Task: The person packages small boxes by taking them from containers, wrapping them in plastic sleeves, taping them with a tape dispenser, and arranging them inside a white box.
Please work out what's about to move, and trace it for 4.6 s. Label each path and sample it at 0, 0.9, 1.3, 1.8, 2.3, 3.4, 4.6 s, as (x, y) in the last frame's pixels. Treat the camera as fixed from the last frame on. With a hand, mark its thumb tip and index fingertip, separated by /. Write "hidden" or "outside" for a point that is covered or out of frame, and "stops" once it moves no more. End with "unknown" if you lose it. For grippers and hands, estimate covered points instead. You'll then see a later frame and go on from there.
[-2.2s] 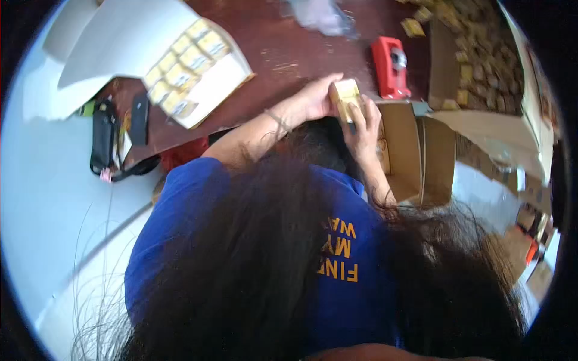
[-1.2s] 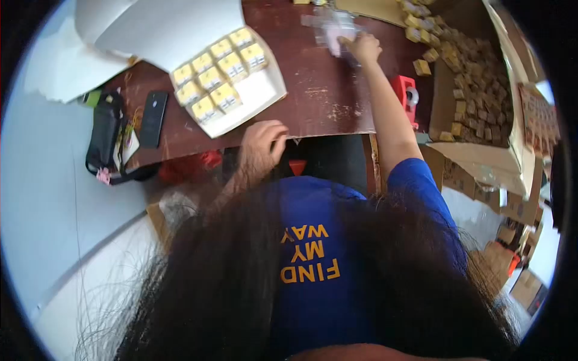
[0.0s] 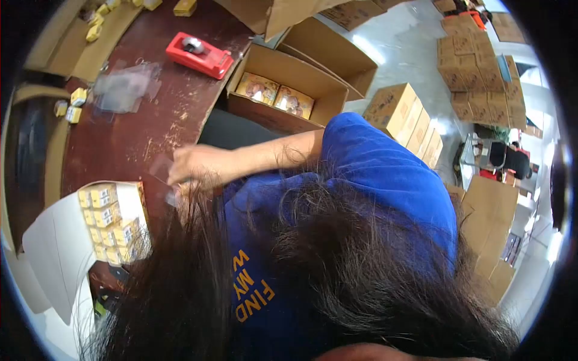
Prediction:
clear plastic sleeve: (165, 173) (197, 196) (187, 197) (152, 180) (190, 182) (139, 170) (142, 197)
small yellow box: hidden hidden hidden (135, 2) outside (135, 163) (132, 203)
left hand: (194, 182)/(203, 163) (206, 201)/(201, 185) (188, 191)/(171, 174) (135, 171)/(132, 160) (148, 180)/(159, 172) (118, 196)/(126, 176) (133, 209)/(125, 201)
right hand: (181, 187)/(180, 183) (185, 192)/(181, 194) (178, 192)/(163, 186) (151, 173)/(132, 162) outside (155, 141)/(127, 125) (163, 184)/(139, 162)

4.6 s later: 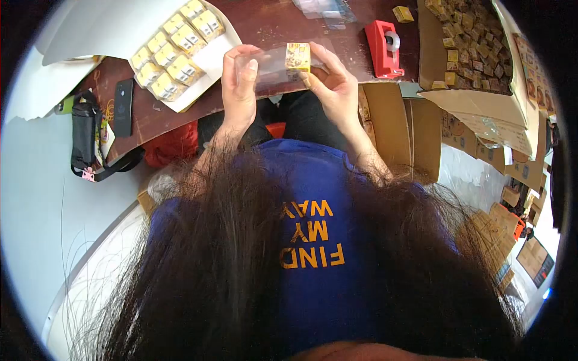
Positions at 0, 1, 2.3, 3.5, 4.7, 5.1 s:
clear plastic sleeve: (273, 66) (293, 42) (292, 53) (283, 57) (289, 52) (321, 46)
small yellow box: (298, 59) (296, 36) (293, 52) (287, 60) hidden hidden
small yellow box: hidden hidden (320, 35) (281, 52) (288, 50) (320, 44)
left hand: (253, 61)/(253, 49) (298, 61)/(290, 34) (294, 66)/(282, 44) (279, 53)/(282, 40) (307, 70)/(293, 46) (320, 51)/(317, 28)
right hand: (302, 81)/(309, 47) (358, 7)/outside (324, 36)/(333, 19) (292, 46)/(286, 39) (293, 55)/(300, 43) (329, 59)/(331, 39)

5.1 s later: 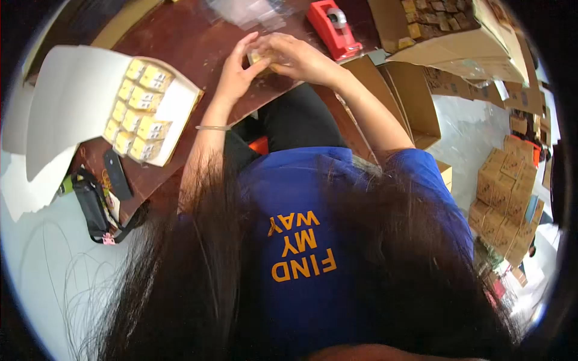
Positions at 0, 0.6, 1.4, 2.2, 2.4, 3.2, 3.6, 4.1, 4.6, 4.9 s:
clear plastic sleeve: (261, 57) (328, 49) (314, 55) (307, 52) (329, 50) (327, 51) (325, 49) (305, 58) (185, 90) (161, 106)
small yellow box: hidden (331, 54) (314, 61) (310, 60) (333, 57) (330, 58) (325, 55) (310, 66) (174, 102) hidden
small yellow box: (259, 56) (327, 45) (315, 50) (307, 47) (329, 45) (327, 46) (325, 45) (302, 52) (189, 83) (159, 106)
left hand: (264, 62)/(252, 40) (337, 54)/(341, 38) (314, 48)/(318, 39) (319, 44)/(322, 30) (337, 50)/(342, 39) (335, 51)/(342, 42) (333, 49)/(337, 38) (295, 40)/(302, 35) (189, 131)/(181, 122) (191, 140)/(181, 131)
right hand: (273, 67)/(266, 48) (353, 42)/(352, 44) (325, 60)/(321, 54) (338, 48)/(347, 34) (352, 43)/(359, 42) (356, 61)/(353, 61) (338, 62)/(337, 55) (317, 81)/(322, 62) (196, 98)/(177, 76) (180, 78)/(165, 72)

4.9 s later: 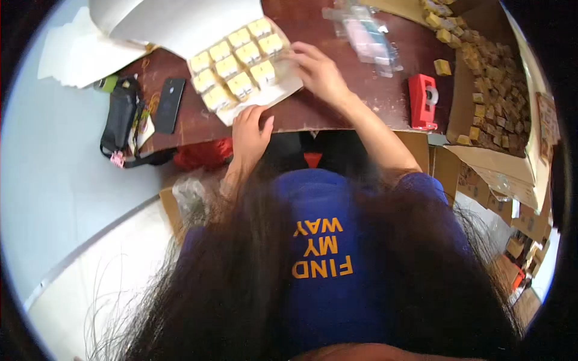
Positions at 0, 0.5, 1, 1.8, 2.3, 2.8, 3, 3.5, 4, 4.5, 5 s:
clear plastic sleeve: hidden (377, 41) (332, 127) (318, 152) (320, 154) (354, 109) (352, 110) (348, 113) (366, 135) (350, 92) (342, 99)
small yellow box: (443, 67) (443, 67) (443, 67) (443, 67) (443, 67) (443, 67) (443, 67) (439, 55) (378, 93) (412, 105) (362, 101)
left hand: (270, 120)/(266, 107) (289, 113)/(286, 97) (332, 125)/(346, 117) (318, 151)/(327, 143) (322, 158)/(327, 136) (349, 110)/(343, 82) (351, 87)/(350, 71) (332, 81)/(341, 86) (365, 99)/(373, 98) (324, 75)/(335, 71) (315, 80)/(320, 70)
right hand: (297, 66)/(290, 52) (383, 36)/(384, 36) (346, 117)/(346, 112) (321, 143)/(315, 137) (330, 143)/(325, 133) (358, 114)/(371, 87) (360, 95)/(374, 71) (433, 64)/(440, 53) (378, 109)/(384, 79) (404, 116)/(407, 87) (362, 117)/(374, 90)

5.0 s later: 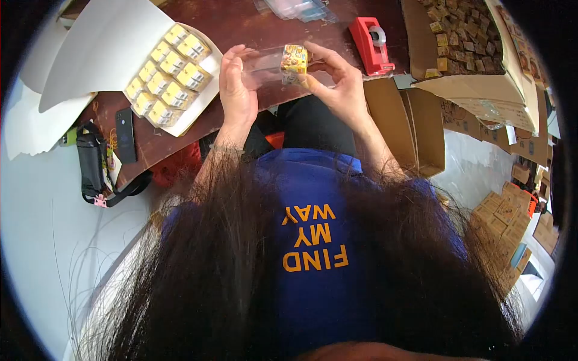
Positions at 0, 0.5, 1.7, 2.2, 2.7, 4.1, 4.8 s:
clear plastic sleeve: (274, 68) (275, 71) (274, 84) (273, 87) (277, 86) (285, 37) (276, 79)
small yellow box: (294, 62) (294, 65) (291, 81) (284, 84) (268, 88) (282, 38) (276, 81)
small yellow box: hidden hidden hidden hidden hidden outside (303, 55)
left hand: (238, 60)/(242, 49) (248, 71)/(243, 55) (246, 75)/(249, 66) (245, 81)/(247, 72) (258, 76)/(271, 63) (289, 51)/(273, 31) (284, 94)/(270, 71)
right hand: (301, 79)/(305, 46) (305, 82)/(305, 58) (299, 81)/(296, 72) (301, 88)/(296, 75) (296, 98)/(281, 87) outside (309, 64)/(311, 44)

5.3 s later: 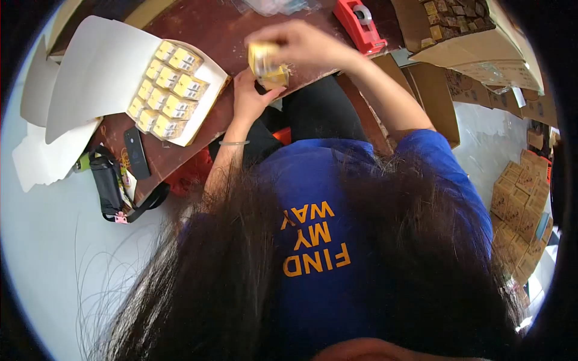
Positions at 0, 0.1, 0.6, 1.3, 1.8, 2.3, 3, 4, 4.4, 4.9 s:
clear plastic sleeve: (273, 77) (270, 77) (270, 79) (269, 78) (273, 80) (295, 65) (361, 48) (355, 45) (355, 46) (365, 48)
small yellow box: (274, 79) hidden hidden hidden hidden hidden hidden (357, 52) (356, 53) (354, 47)
small yellow box: (265, 58) (269, 75) (269, 77) (268, 77) (271, 79) (294, 64) (361, 46) (352, 41) (354, 43) (371, 48)
left hand: (283, 92)/(268, 69) (282, 91)/(266, 69) (272, 74)/(268, 59) (276, 83)/(270, 62) (282, 92)/(274, 66) (286, 74)/(266, 49) (363, 54)/(366, 36) (358, 49)/(361, 34) (354, 38)/(359, 32) (336, 34)/(339, 25)
right hand: (271, 65)/(258, 48) (271, 68)/(259, 53) (271, 68)/(264, 61) (275, 69)/(267, 61) (274, 66)/(274, 58) (295, 73)/(291, 53) (382, 41)/(380, 45) (376, 63)/(372, 63) (362, 55)/(364, 43) (366, 52)/(370, 34)

